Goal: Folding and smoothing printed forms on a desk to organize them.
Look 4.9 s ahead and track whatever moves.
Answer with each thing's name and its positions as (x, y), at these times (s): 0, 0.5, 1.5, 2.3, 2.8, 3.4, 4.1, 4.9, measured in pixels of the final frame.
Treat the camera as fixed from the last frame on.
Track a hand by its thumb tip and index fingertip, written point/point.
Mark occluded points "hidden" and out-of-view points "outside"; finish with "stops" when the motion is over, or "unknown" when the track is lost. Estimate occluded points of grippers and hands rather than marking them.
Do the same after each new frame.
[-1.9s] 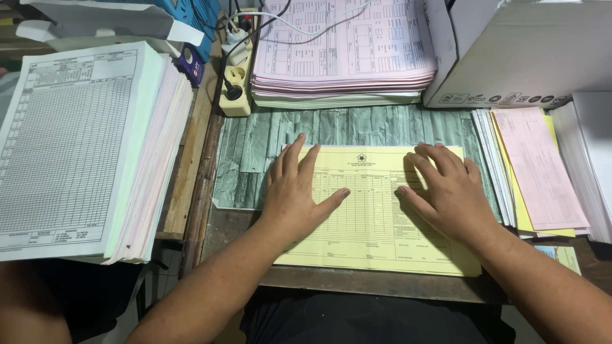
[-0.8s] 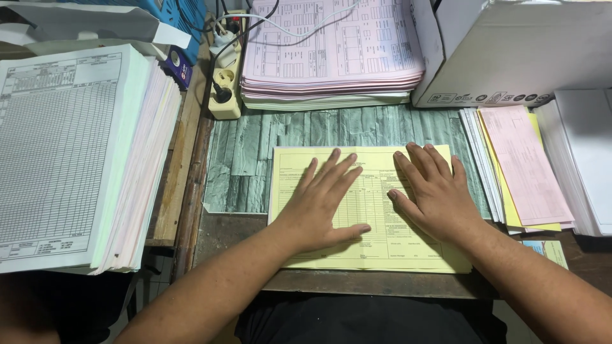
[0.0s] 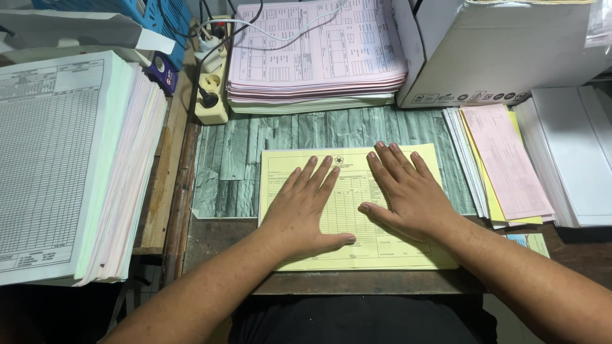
left hand: (356, 241)/(337, 171) (332, 232)/(315, 171) (307, 237)/(271, 193) (307, 236)/(281, 199) (327, 246)/(288, 196) (365, 271)/(362, 245) (364, 271)/(361, 246) (397, 263)/(372, 188)
right hand: (359, 208)/(369, 158) (371, 202)/(383, 154) (425, 226)/(429, 187) (410, 230)/(411, 199) (411, 228)/(415, 190) (379, 170)/(383, 132) (372, 183)/(375, 142) (371, 194)/(366, 160)

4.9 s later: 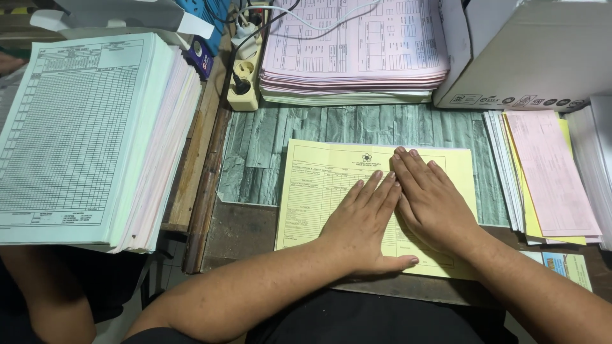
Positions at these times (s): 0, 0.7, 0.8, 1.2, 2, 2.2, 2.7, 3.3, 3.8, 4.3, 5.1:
folded pink printed form: (551, 172) (551, 172) (551, 172) (551, 172) (527, 182) (473, 158) (396, 144) (385, 148) (423, 222) (389, 114) (407, 156)
left hand: (416, 266)/(397, 187) (398, 234)/(375, 154) (419, 233)/(401, 154) (385, 213)/(353, 146) (377, 197)/(365, 145) (374, 192)/(370, 148) (359, 172)/(364, 157) (334, 175)/(337, 180) (314, 138)/(357, 137) (325, 131)/(328, 115) (338, 146)/(331, 111)
right hand: (395, 194)/(393, 158) (387, 207)/(391, 161) (387, 208)/(392, 165) (389, 206)/(391, 162) (534, 171)/(531, 148) (502, 169)/(492, 123) (449, 152)/(427, 133) (438, 163)/(426, 162) (440, 175)/(412, 162) (514, 115)/(412, 109) (454, 144)/(438, 128)

